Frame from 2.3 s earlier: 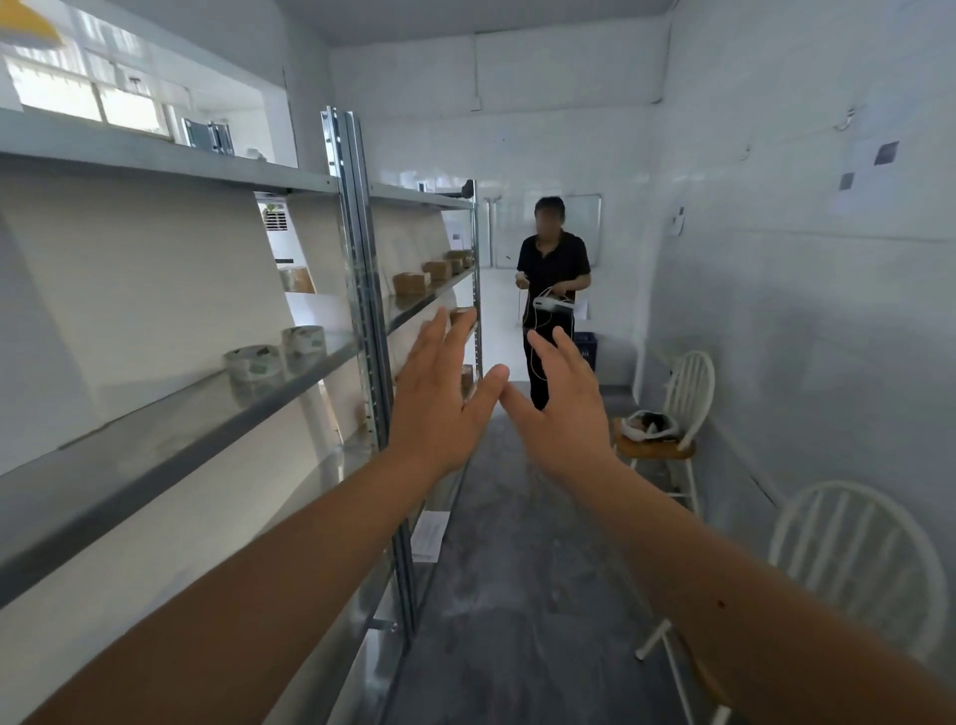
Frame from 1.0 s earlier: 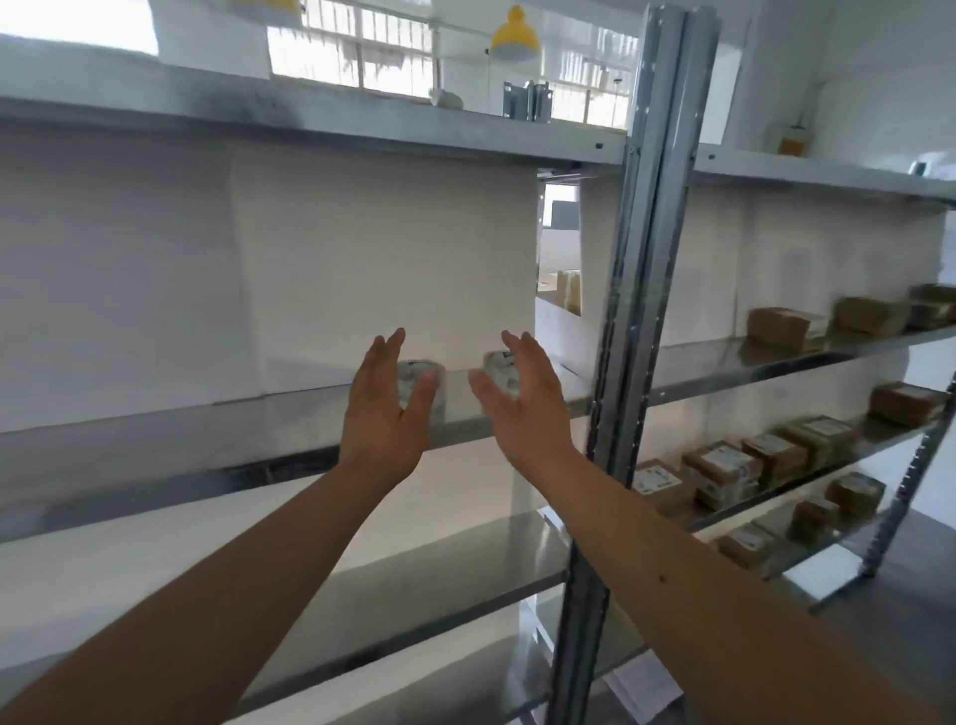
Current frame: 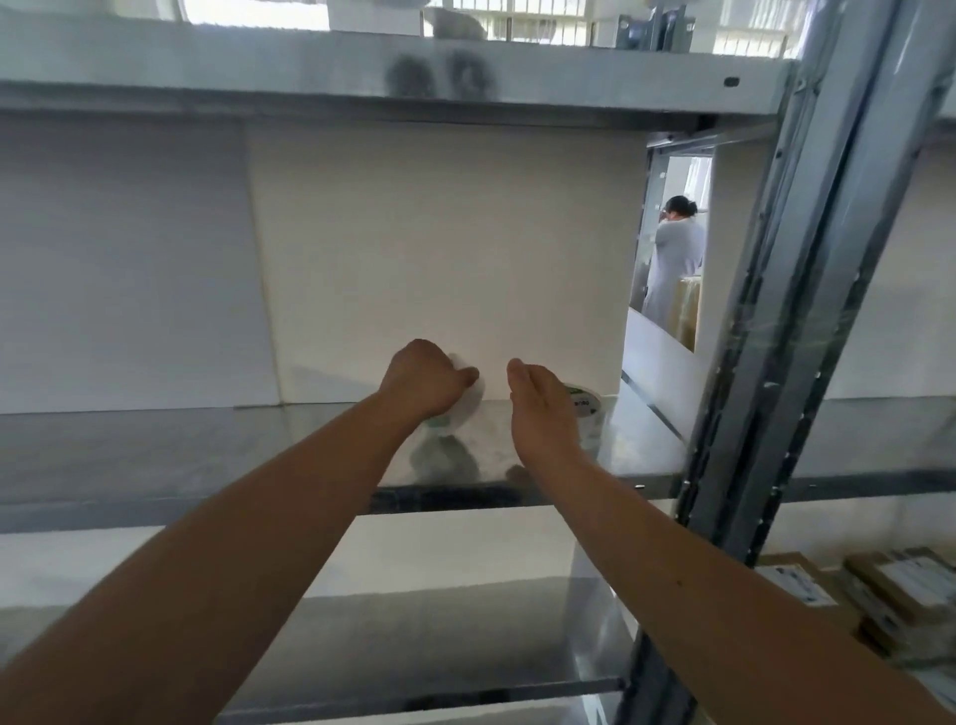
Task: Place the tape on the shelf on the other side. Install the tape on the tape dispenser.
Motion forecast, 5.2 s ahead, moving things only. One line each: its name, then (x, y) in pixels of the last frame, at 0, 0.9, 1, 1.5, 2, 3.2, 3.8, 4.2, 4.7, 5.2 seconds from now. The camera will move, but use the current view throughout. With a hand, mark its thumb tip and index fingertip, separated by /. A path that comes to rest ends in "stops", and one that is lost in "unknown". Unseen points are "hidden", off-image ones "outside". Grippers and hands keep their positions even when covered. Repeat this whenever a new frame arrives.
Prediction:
clear tape roll with green print: (459, 392) (149, 451) (21, 492) hidden hidden hidden outside outside outside outside
left hand: (478, 371)/(447, 392) (62, 394)/(119, 429) outside unknown
right hand: (514, 360)/(504, 378) (166, 382)/(133, 433) (36, 415)/outside unknown

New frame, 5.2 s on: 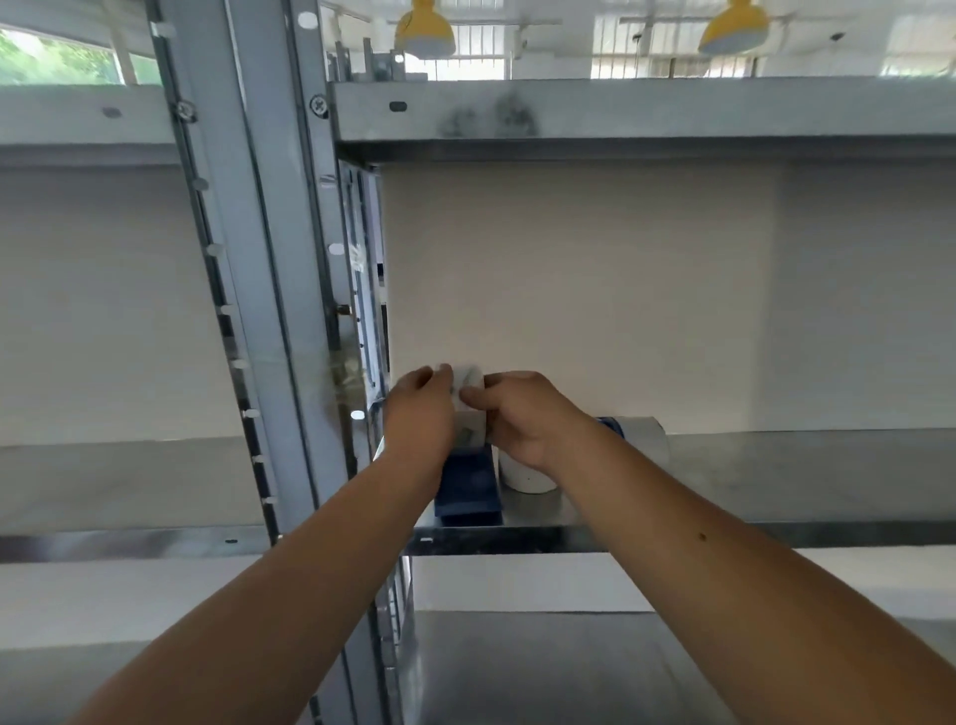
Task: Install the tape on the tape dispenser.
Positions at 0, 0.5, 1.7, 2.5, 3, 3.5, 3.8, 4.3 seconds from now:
blue tape dispenser: (468, 475) (470, 324) (488, 314) (525, 367) (506, 275) (474, 412) (461, 444) (457, 491)
clear tape roll with green print: (468, 405) (496, 376) (504, 387) (521, 436) (491, 336) (471, 368) (463, 399) (459, 450)
left hand: (439, 365)/(451, 371) (505, 334)/(504, 362) (519, 362)/(522, 378) (539, 451)/(529, 444) (485, 326)/(527, 310) (467, 323)/(483, 336) (454, 318)/(450, 377) (447, 396)/(453, 431)
right hand: (458, 398)/(460, 394) (505, 402)/(497, 363) (511, 325)/(513, 316) (536, 261)/(540, 269) (530, 322)/(521, 319) (487, 386)/(465, 380) (476, 429)/(459, 410) (487, 476)/(481, 496)

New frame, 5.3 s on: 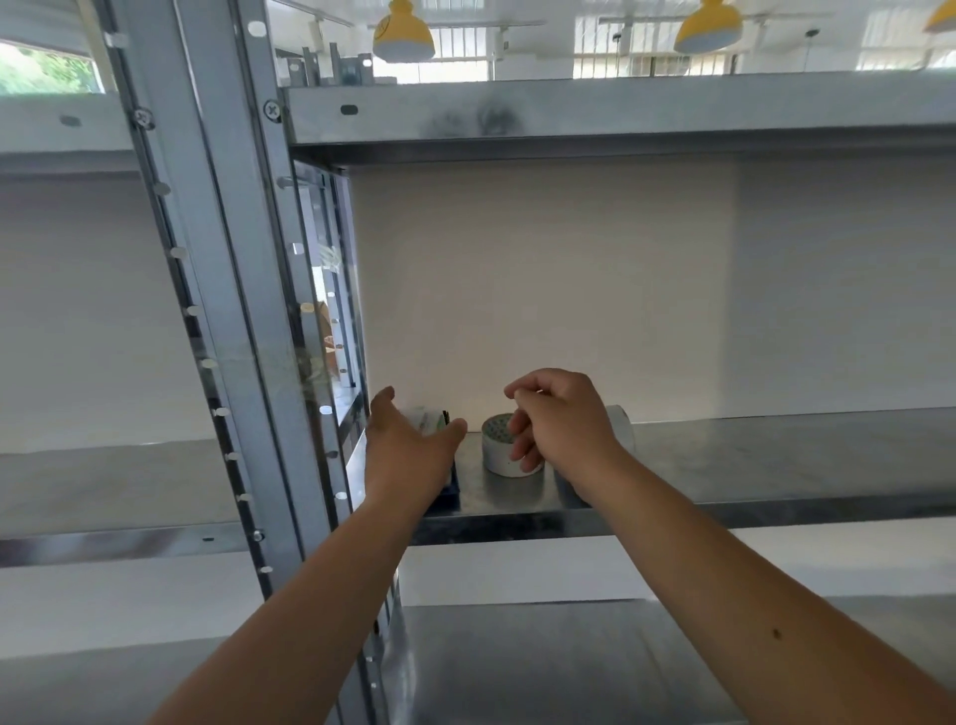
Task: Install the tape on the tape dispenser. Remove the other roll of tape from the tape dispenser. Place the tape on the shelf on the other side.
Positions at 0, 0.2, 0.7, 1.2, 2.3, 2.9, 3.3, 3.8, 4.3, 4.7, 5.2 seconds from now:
blue tape dispenser: (580, 446) (580, 446) (580, 446) (580, 446) (601, 445) (587, 439) (587, 436) (584, 437) (584, 437) (584, 437) hidden
white tape roll: (618, 428) (618, 428) (618, 428) (618, 428) (613, 404) (615, 381) (656, 428) (679, 428) (679, 428) (679, 428) hidden
left hand: (461, 415)/(393, 386) (445, 420)/(391, 385) (463, 409)/(396, 371) (573, 411)/(565, 395) (572, 394)/(582, 412) (578, 347)/(571, 371) (578, 349)/(564, 374) (569, 350)/(561, 374) (778, 375)/(758, 332) outside outside
right hand: (527, 395)/(504, 396) (509, 406)/(492, 413) (536, 386)/(522, 390) (615, 373)/(603, 372) (592, 470)/(613, 419) (618, 369)/(615, 372) (654, 433)/(641, 427) (634, 392)/(630, 372) (848, 389)/(830, 365) outside unknown

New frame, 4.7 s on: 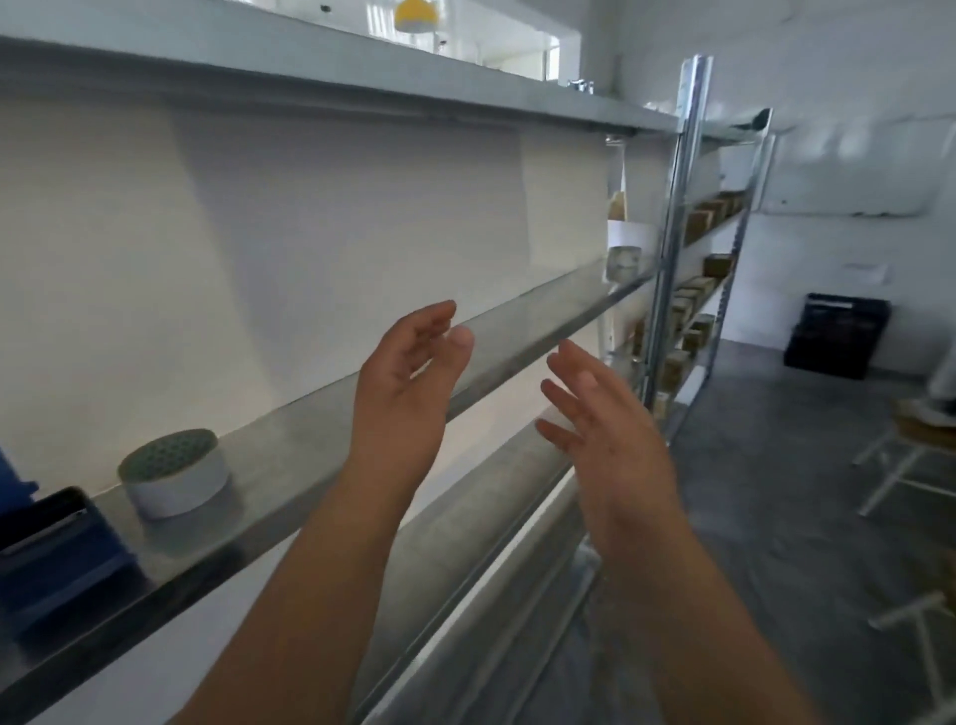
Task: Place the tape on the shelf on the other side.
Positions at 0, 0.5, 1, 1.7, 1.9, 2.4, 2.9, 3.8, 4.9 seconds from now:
left hand: (460, 326)/(457, 302) (693, 292)/(693, 274) (753, 282)/(757, 269) (745, 253)/(754, 244) (759, 252)/(767, 244) (758, 247)/(759, 240) (678, 251)/(678, 244) (660, 244)/(653, 239) (633, 248)/(639, 245)
right hand: (575, 373)/(559, 346) (841, 340)/(812, 318) (875, 324)/(858, 309) (842, 262)/(832, 255) (846, 260)/(836, 255) (829, 242)/(814, 240) (728, 233)/(718, 233) (679, 228)/(679, 224) (674, 227)/(672, 224)

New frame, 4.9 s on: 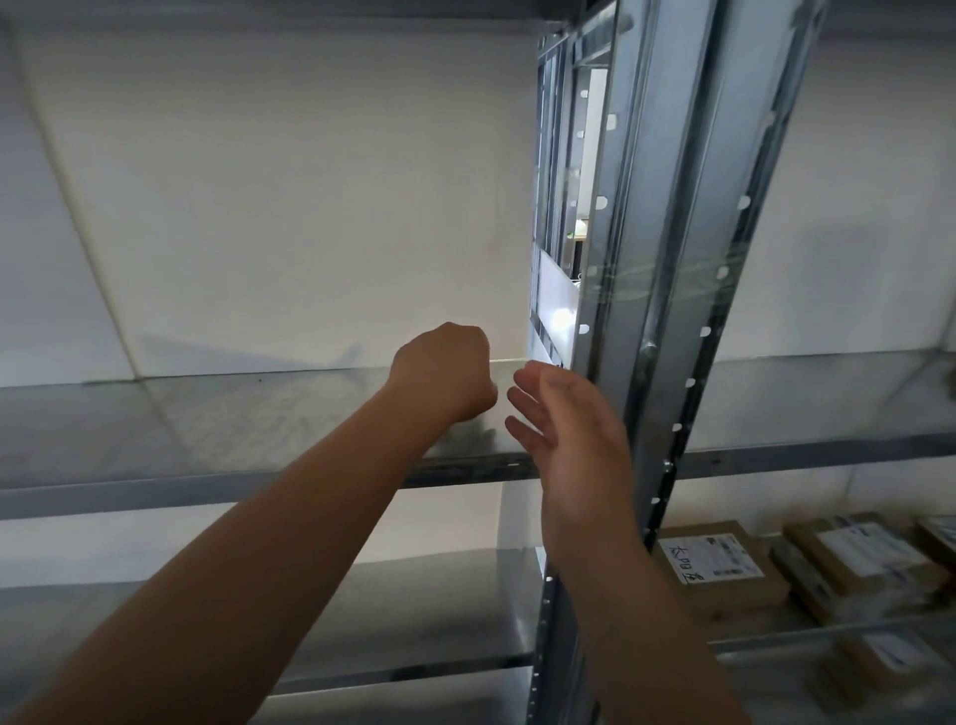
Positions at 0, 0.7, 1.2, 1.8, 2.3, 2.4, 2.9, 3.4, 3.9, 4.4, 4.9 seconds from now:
clear tape roll with green print: hidden (444, 399) (384, 431) outside hidden hidden hidden hidden hidden outside outside
left hand: (483, 379)/(470, 381) (424, 354)/(447, 372) (342, 385)/(381, 405) outside unknown
right hand: (540, 379)/(522, 367) (494, 345)/(444, 369) (432, 374)/(382, 398) outside unknown

